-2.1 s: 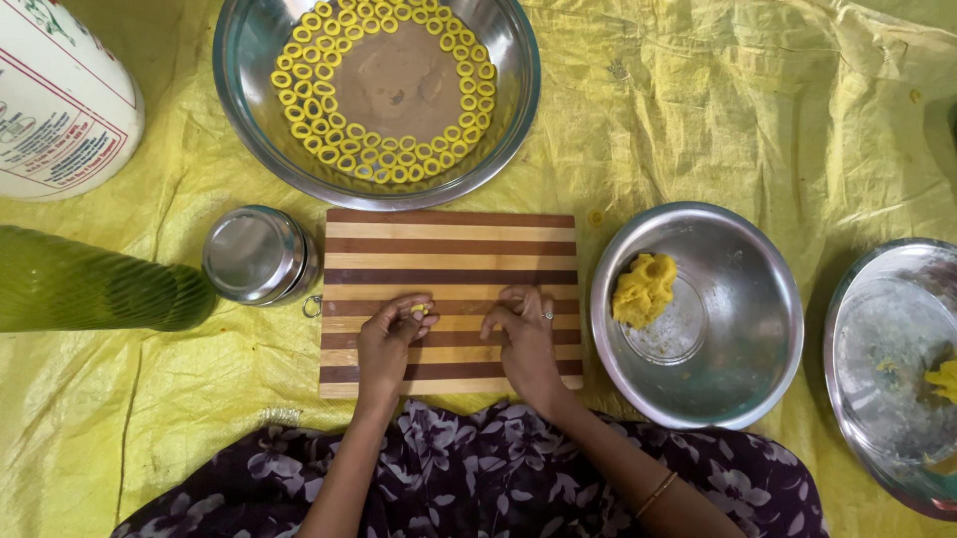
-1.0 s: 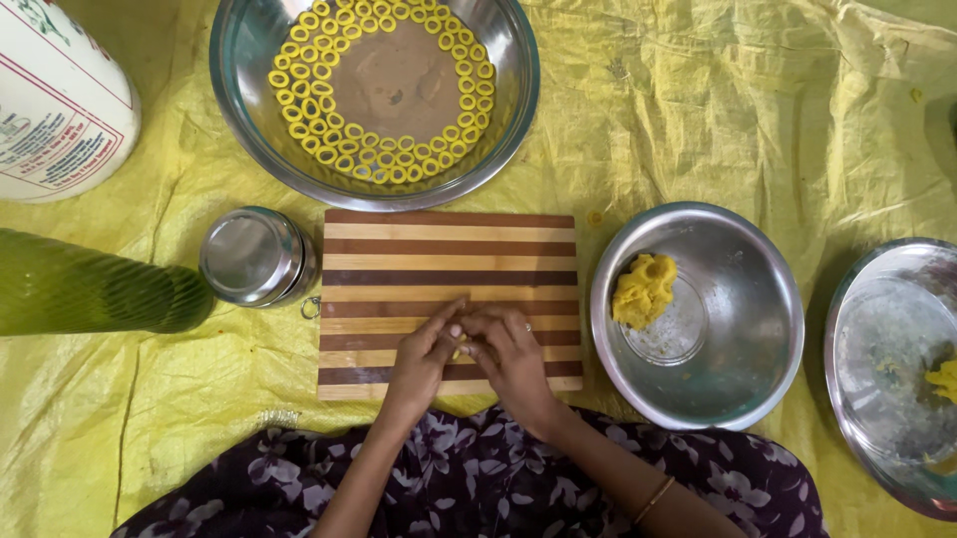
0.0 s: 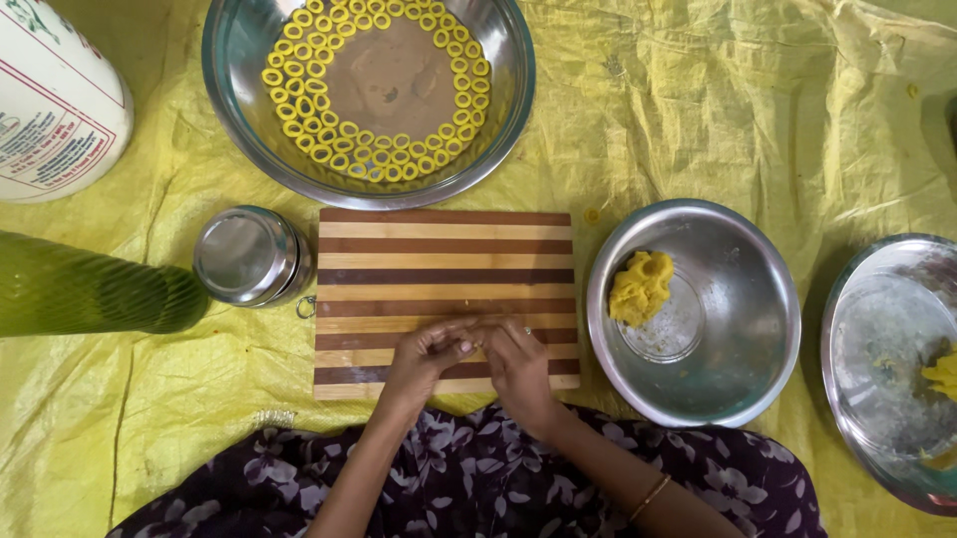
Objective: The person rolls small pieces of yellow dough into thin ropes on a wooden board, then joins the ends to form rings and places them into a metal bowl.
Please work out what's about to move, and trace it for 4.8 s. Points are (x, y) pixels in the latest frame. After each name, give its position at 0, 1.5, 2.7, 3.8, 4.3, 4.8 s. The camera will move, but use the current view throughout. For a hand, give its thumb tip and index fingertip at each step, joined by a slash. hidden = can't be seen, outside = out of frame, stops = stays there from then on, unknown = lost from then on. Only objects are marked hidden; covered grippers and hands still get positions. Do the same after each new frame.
small yellow dough piece: hidden hidden (451, 329) (477, 310) hidden hidden
left hand: (469, 345)/(475, 323) (412, 315)/(419, 291) (404, 310)/(415, 292) (405, 334)/(434, 309) (414, 325)/(427, 314) (397, 317)/(415, 306)
right hand: (485, 334)/(469, 329) (447, 346)/(474, 288) (458, 344)/(481, 285) (465, 327)/(489, 274) (422, 400)/(423, 335) (436, 379)/(443, 318)

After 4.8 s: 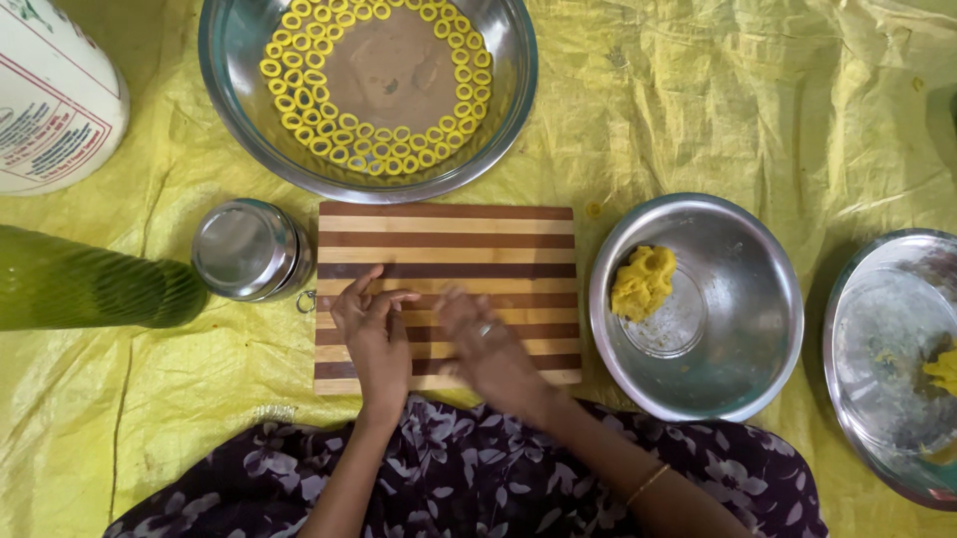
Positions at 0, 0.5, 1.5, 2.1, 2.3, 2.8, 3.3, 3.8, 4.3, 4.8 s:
small yellow dough piece: hidden hidden (467, 302) hidden hidden hidden hidden (495, 271) hidden hidden
right hand: (435, 372)/(442, 311) (424, 387)/(428, 322) (467, 314)/(472, 282) (472, 317)/(490, 269) (450, 339)/(462, 293) (438, 352)/(448, 301) (463, 318)/(476, 278) (487, 299)/(498, 276) (460, 328)/(473, 277) (440, 349)/(443, 296)

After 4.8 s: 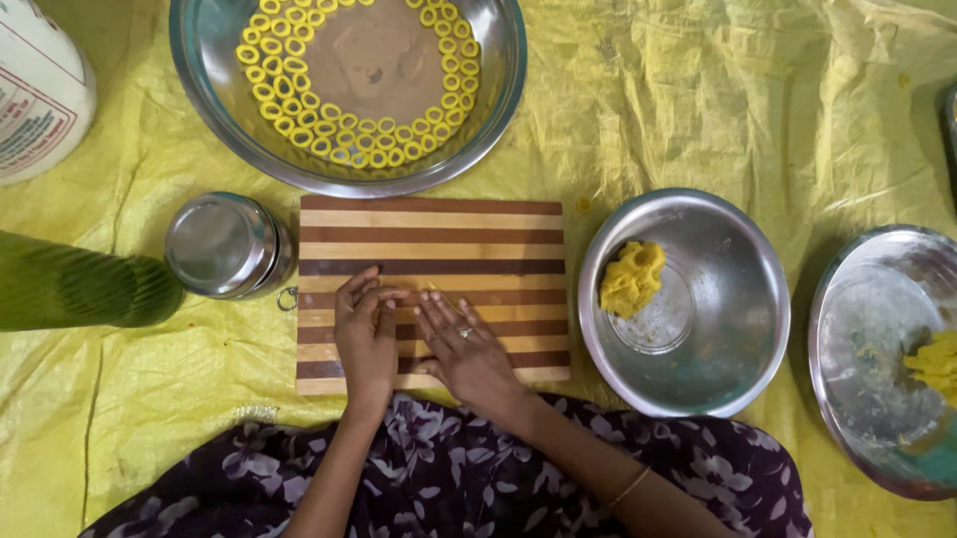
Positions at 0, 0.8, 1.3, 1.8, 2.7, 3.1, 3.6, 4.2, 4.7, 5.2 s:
small yellow dough piece: hidden (490, 269) (484, 268) (479, 273) (470, 282) (466, 290) (473, 286) (477, 292) stops
left hand: (391, 302)/(403, 292) (385, 300)/(401, 293) (382, 303)/(398, 293) (344, 372)/(358, 358) (245, 372)/(260, 355) (253, 360)/(263, 344) (271, 326)/(277, 304) (273, 318)/(278, 295) stops
right hand: (427, 348)/(430, 294) (510, 266)/(520, 230) (477, 227)/(507, 183) (411, 309)/(424, 258) (449, 332)/(488, 284) (444, 350)/(482, 305) (481, 280)/(526, 239) (363, 294)/(389, 237) (465, 215)/(480, 167) (361, 386)/(348, 323)

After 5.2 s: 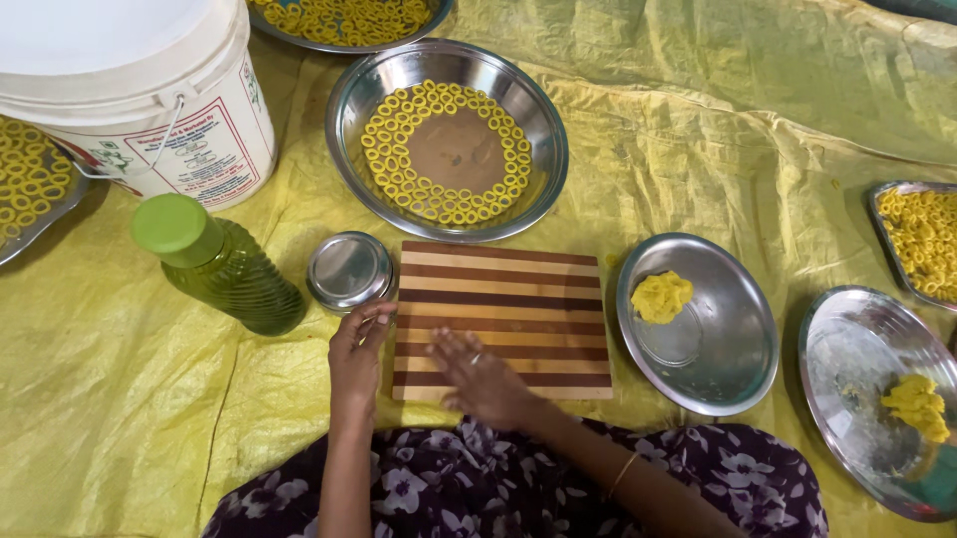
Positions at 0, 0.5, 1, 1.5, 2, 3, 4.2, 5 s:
small yellow dough piece: (534, 332) (536, 328) (534, 334) (532, 340) (542, 347) (560, 361) (543, 370) (542, 370)
left hand: (384, 322)/(391, 306) (382, 318)/(391, 306) (384, 322)/(390, 310) (389, 333)/(395, 323) (399, 341)/(404, 332) (542, 378)/(554, 381) (551, 389)/(551, 379) (556, 392)/(553, 377)
right hand: (439, 396)/(431, 342) (523, 294)/(529, 253) (453, 377)/(457, 324) (549, 323)/(552, 314) (514, 315)/(529, 310) (605, 363)/(597, 344) (576, 378)/(573, 364) (576, 377)/(572, 365)

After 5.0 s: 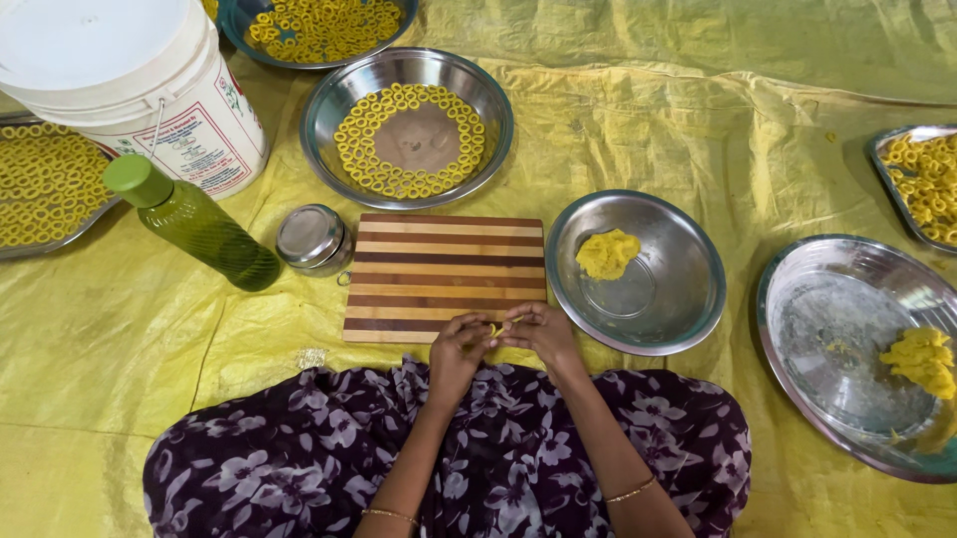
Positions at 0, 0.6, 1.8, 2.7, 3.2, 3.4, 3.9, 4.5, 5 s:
small yellow dough piece: (495, 329) (487, 326) (471, 326) (465, 327) (466, 319) (465, 317) (467, 316) (422, 210) (416, 185)
left hand: (492, 341)/(491, 327) (485, 334)/(485, 326) (469, 326)/(469, 325) (461, 318)/(469, 322) (469, 328)/(467, 321) (468, 329)/(466, 319) (465, 329)/(465, 318) (424, 205)/(421, 205) (414, 179)/(422, 178)
right hand: (511, 326)/(510, 316) (523, 309)/(518, 303) (579, 288)/(577, 277) (577, 289)/(574, 278) (577, 288)/(574, 278) (576, 288)/(574, 279) (576, 289)/(573, 278) (584, 276)/(581, 267) (578, 270)/(572, 262)

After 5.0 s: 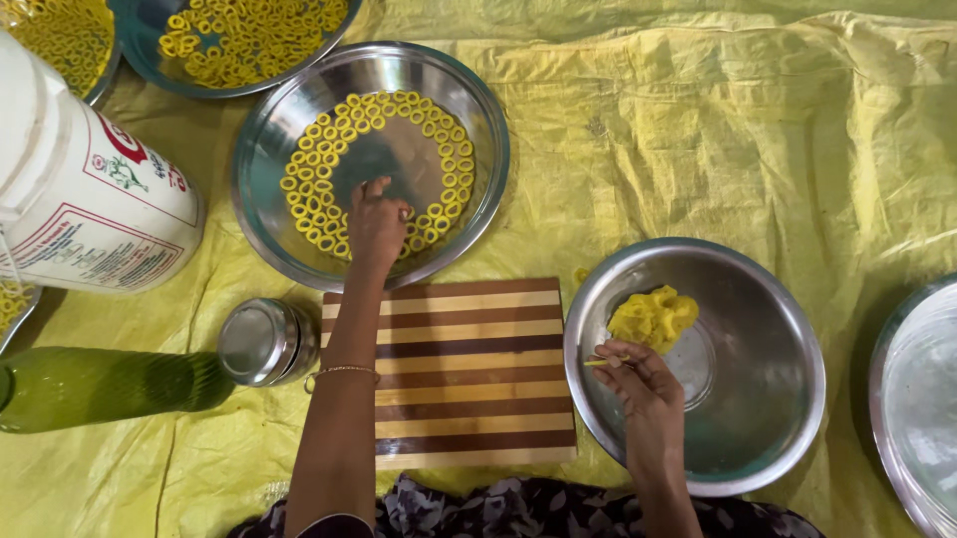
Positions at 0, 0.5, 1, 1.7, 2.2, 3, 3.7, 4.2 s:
short yellow dough strip: (600, 362) (592, 363) (594, 362) (596, 366) (600, 364) (499, 462) (446, 434) (458, 438)
left hand: (399, 215)/(408, 212) (399, 222)/(410, 212) (400, 219)/(406, 210) (431, 268)/(447, 245) (425, 415)/(421, 381) (487, 467)/(495, 448) (437, 440)/(441, 420) (445, 444)/(448, 416)
right hand: (620, 361)/(611, 345) (611, 360)/(602, 347) (612, 358)/(604, 345) (615, 365)/(606, 349) (617, 376)/(616, 344) (503, 472)/(506, 450) (707, 335)/(705, 322) (678, 344)/(664, 327)

